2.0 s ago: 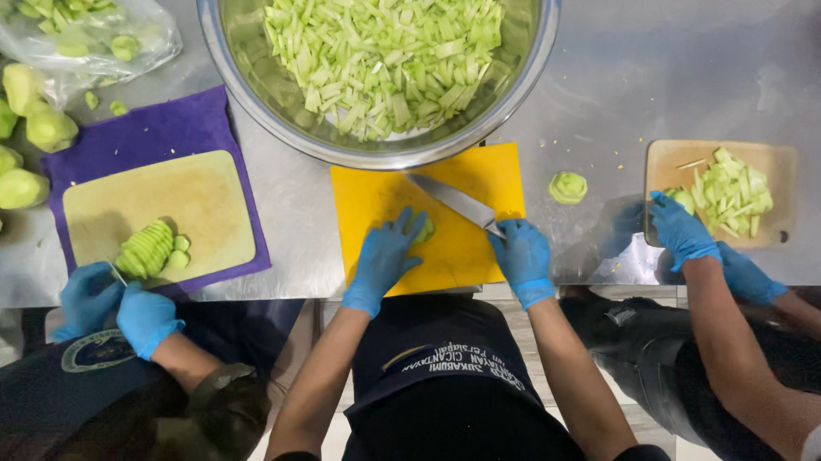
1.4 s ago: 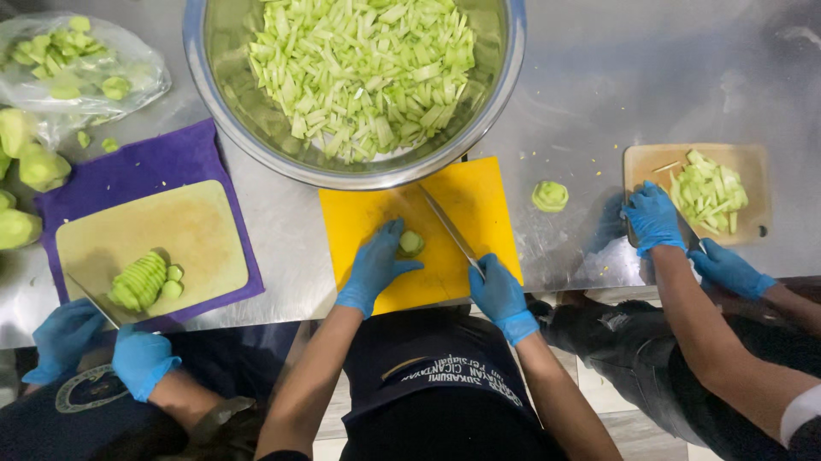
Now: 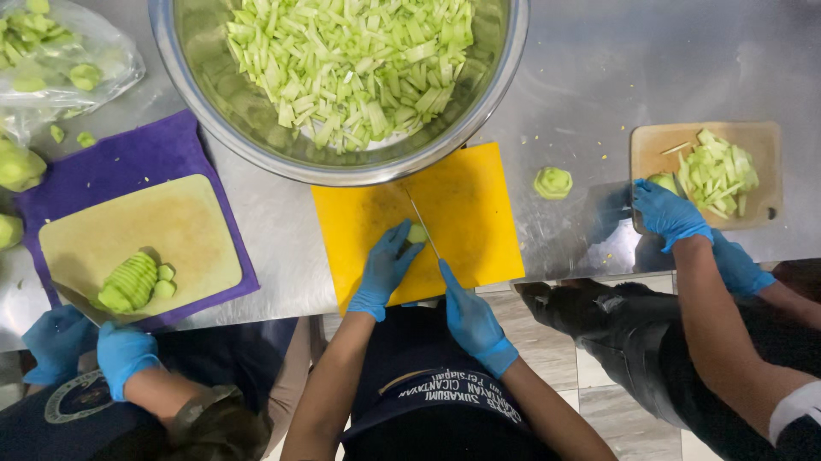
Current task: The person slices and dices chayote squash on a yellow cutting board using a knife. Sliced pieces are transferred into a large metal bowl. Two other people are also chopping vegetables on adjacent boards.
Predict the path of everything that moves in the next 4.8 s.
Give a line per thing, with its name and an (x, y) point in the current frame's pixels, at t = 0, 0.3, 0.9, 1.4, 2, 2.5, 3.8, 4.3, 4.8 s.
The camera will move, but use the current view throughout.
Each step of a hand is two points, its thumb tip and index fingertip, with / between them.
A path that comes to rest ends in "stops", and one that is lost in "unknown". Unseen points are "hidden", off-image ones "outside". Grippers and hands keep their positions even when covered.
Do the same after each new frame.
kitchen knife: (426, 230) (427, 237) (421, 234) (423, 236) (425, 236) (422, 239) (419, 245) (447, 239) (420, 248)
left hand: (419, 247)/(407, 222) (421, 249)/(408, 224) (413, 239)/(407, 228) (415, 241)/(408, 232) (413, 240)/(408, 231) (415, 239)/(409, 231) (410, 242)/(408, 240) (400, 239)/(397, 229) (405, 240)/(401, 231)

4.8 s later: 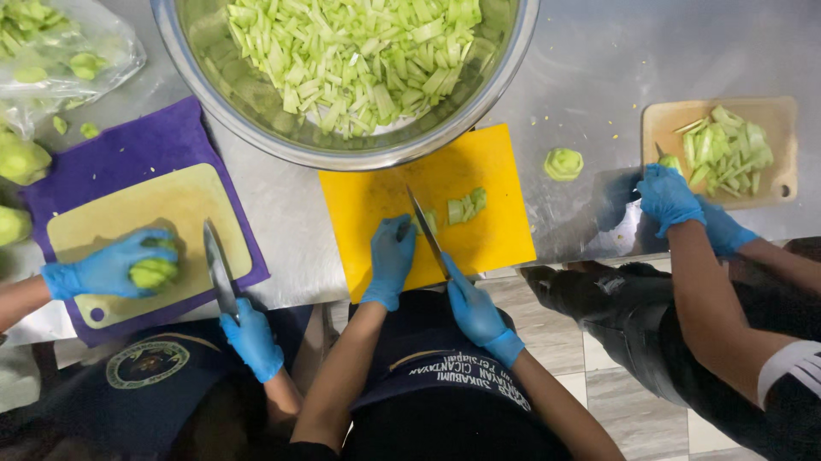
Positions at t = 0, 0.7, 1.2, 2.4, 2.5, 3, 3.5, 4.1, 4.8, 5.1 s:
kitchen knife: (428, 234) (426, 234) (470, 218) (432, 221) (430, 221) (443, 210) (424, 213) (430, 221) (420, 225) (419, 227)
small bunch of chayote slices: (425, 223) (425, 218) (465, 203) stops
small bunch of chayote slices: hidden hidden hidden hidden (292, 186) (411, 218) (411, 218) (416, 217) (416, 220) hidden
left hand: (412, 227)/(408, 218) (413, 223)/(416, 225) (446, 202)/(449, 209) (295, 147)/(290, 136) (295, 146)/(292, 134) (415, 233)/(410, 212) (413, 229)/(407, 207) (414, 223)/(410, 212) (412, 224)/(410, 220) (409, 225)/(409, 220)
right hand: (451, 286)/(448, 252) (447, 287)/(443, 256) (485, 268)/(484, 237) (455, 270)/(451, 241) (453, 270)/(449, 241) (459, 267)/(457, 237) (449, 274)/(444, 244) (446, 278)/(445, 247) (442, 286)/(440, 254) (439, 287)/(437, 256)

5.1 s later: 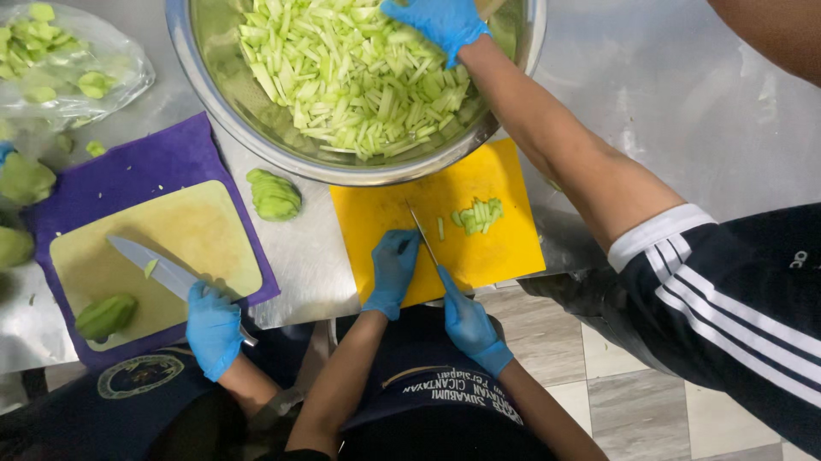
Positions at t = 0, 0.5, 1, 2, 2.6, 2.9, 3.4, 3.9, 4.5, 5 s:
kitchen knife: (425, 239) (446, 230) (439, 232) (457, 225) (443, 219) (439, 212) (432, 208) (436, 207) (433, 209) (419, 211)
large stack of chayote slices: (273, 195) (273, 195) (273, 195) (318, 217) (391, 235) (397, 232) (386, 229) (382, 227) (386, 233) (386, 233)
short stack of chayote rounds: hidden hidden hidden hidden hidden hidden hidden hidden (365, 206) (557, 222)
left hand: (416, 237)/(415, 233) (435, 228)/(432, 223) (347, 233)/(340, 223) (341, 225)/(302, 195) (412, 252)/(385, 224) (403, 254)/(381, 196) (385, 247)/(378, 210) (385, 233)/(368, 201) (378, 223)/(367, 201) (543, 226)/(553, 215)
right hand: (447, 299)/(443, 267) (465, 290)/(463, 259) (463, 282)/(460, 254) (473, 275)/(473, 246) (466, 274)/(462, 244) (463, 270)/(458, 238) (453, 266)/(451, 234) (458, 265)/(455, 234) (457, 263)/(452, 232) (437, 280)/(437, 250)

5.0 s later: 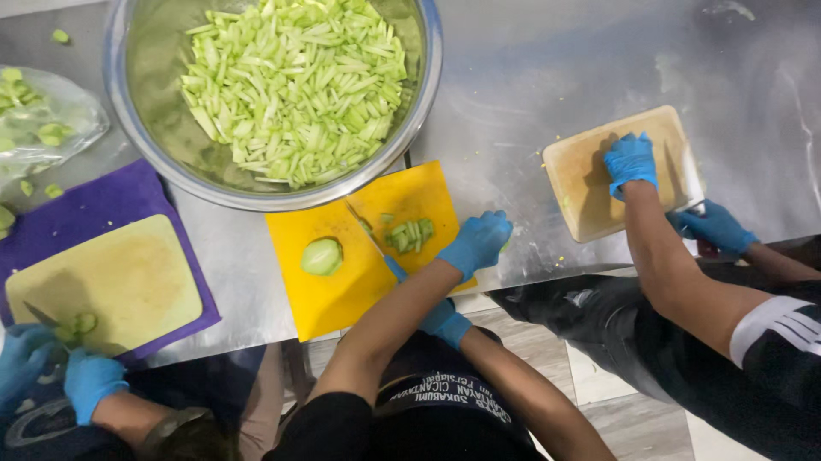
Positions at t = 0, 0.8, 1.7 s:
kitchen knife: (369, 234) (388, 239) (386, 241)
large stack of chayote slices: (322, 256) (334, 255) (350, 257)
left hand: (493, 244)/(501, 233) (349, 281)/(315, 231) (355, 275)/(358, 248)
right hand: (389, 301)/(388, 272) (414, 288)/(406, 261) (406, 290)/(401, 263)

